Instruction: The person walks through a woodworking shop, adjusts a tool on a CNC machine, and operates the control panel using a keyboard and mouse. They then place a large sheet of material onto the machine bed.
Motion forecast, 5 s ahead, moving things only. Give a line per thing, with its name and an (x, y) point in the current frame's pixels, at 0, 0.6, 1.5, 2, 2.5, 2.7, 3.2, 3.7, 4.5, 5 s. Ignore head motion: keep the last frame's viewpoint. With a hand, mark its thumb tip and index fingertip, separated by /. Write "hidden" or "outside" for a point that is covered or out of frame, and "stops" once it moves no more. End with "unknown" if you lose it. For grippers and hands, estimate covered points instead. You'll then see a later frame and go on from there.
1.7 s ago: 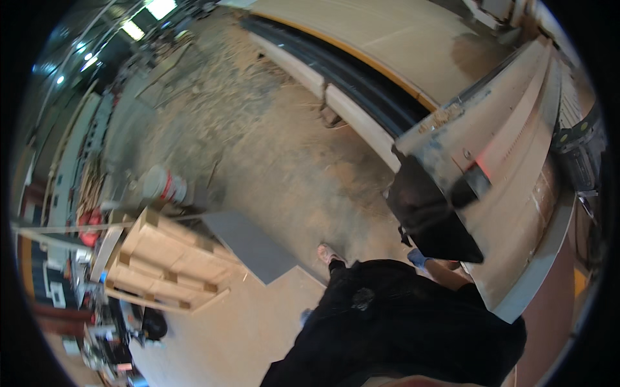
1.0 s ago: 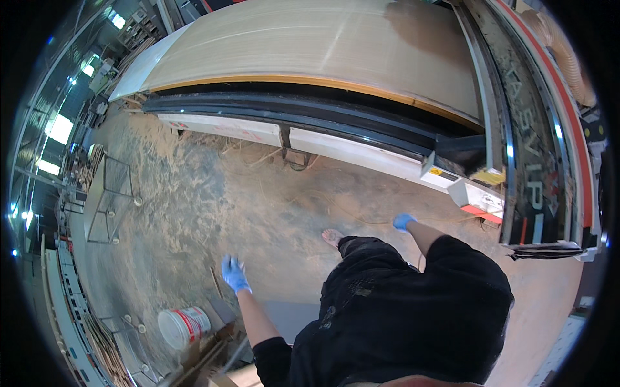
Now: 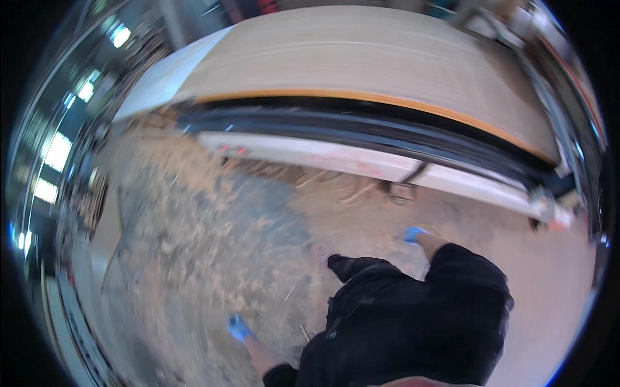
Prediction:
small metal tool holder: hidden hidden hidden hidden hidden hidden hidden (115, 174) (110, 161) (117, 140)
left hand: (237, 317)/(233, 315) (263, 310)/(266, 313) (167, 231)/(166, 235) (137, 210)/(137, 212) (127, 200)/(127, 202) (125, 201)/(125, 203) (116, 189)/(115, 192) (116, 172)/(116, 174) (111, 159)/(111, 160) (117, 150)/(118, 152)
right hand: (402, 239)/(403, 237) (230, 194)/(234, 194) (191, 158)/(195, 158) (170, 163)/(172, 164) (159, 144)/(161, 145) (141, 144)/(144, 144) (137, 152)/(140, 153) (136, 140)/(139, 140) (124, 139)/(126, 139) (118, 120)/(119, 120)

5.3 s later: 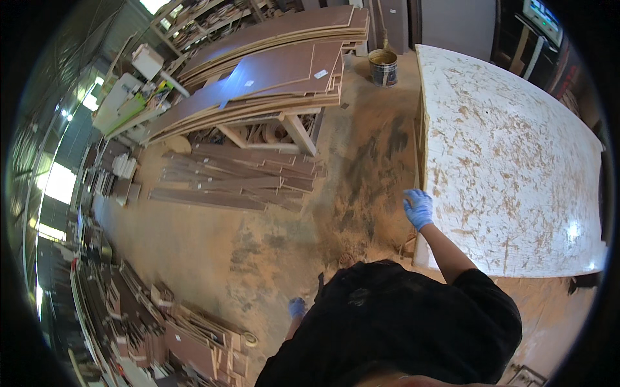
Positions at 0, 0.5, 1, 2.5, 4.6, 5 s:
small metal tool holder: (331, 262) (321, 177) (366, 130) (410, 35) (512, 31) (513, 43)
left hand: (304, 297)/(303, 297) (326, 180)/(326, 180) (369, 133)/(365, 127) (409, 34)/(415, 38) (512, 31)/(513, 32) (513, 42)/(513, 43)
right hand: (405, 202)/(404, 194) (425, 172)/(427, 166) (424, 108)/(426, 105) (411, 33)/(410, 35) (545, 48)/(549, 49) (551, 48)/(553, 46)

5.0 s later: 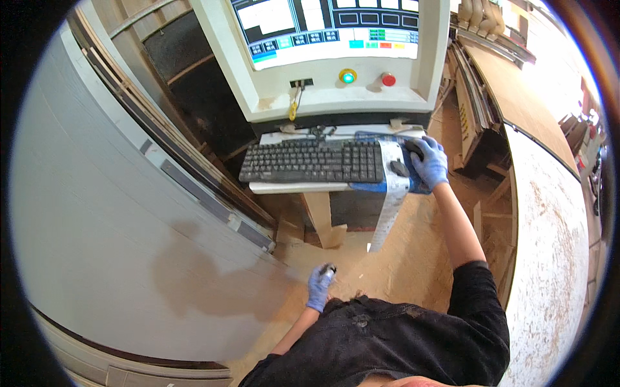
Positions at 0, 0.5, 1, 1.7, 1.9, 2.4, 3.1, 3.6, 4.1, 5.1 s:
small metal tool holder: (329, 269) (350, 262) (356, 260) stops
left hand: (329, 272)/(327, 264) (352, 265)/(351, 257) (358, 263)/(358, 253) (353, 263)/(353, 255) stops

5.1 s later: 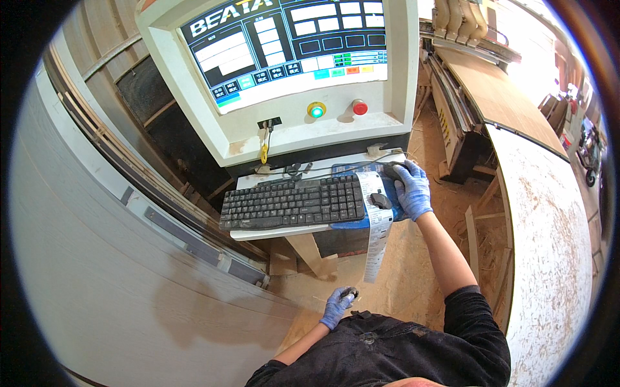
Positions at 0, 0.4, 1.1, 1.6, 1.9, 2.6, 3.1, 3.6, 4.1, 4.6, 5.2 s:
small metal tool holder: (350, 294) (350, 294) (349, 294) (350, 294) (350, 294) (350, 293) (349, 293) (350, 294) (350, 294) (328, 260) (307, 162)
left hand: (351, 296)/(350, 289) (351, 296)/(350, 289) (351, 295)/(350, 288) (351, 295)/(350, 289) (350, 296)/(350, 288) (350, 296)/(350, 289) (350, 296)/(350, 289) (350, 296)/(350, 288) (350, 296)/(350, 288) (333, 264)/(324, 251) (308, 166)/(301, 154)

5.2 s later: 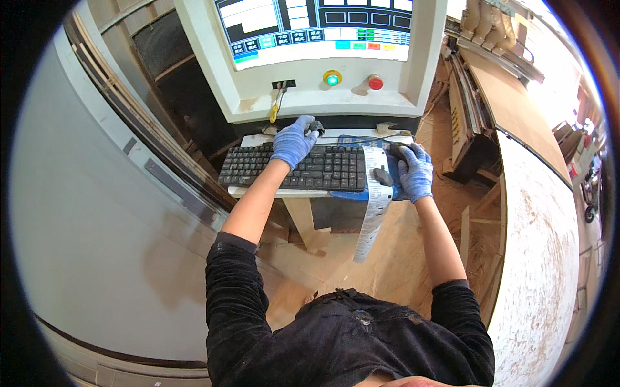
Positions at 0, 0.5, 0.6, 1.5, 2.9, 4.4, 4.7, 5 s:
left hand: (316, 133)/(311, 120) (265, 167)/(251, 158) (244, 183)/(225, 179) (234, 186)/(225, 184) stops

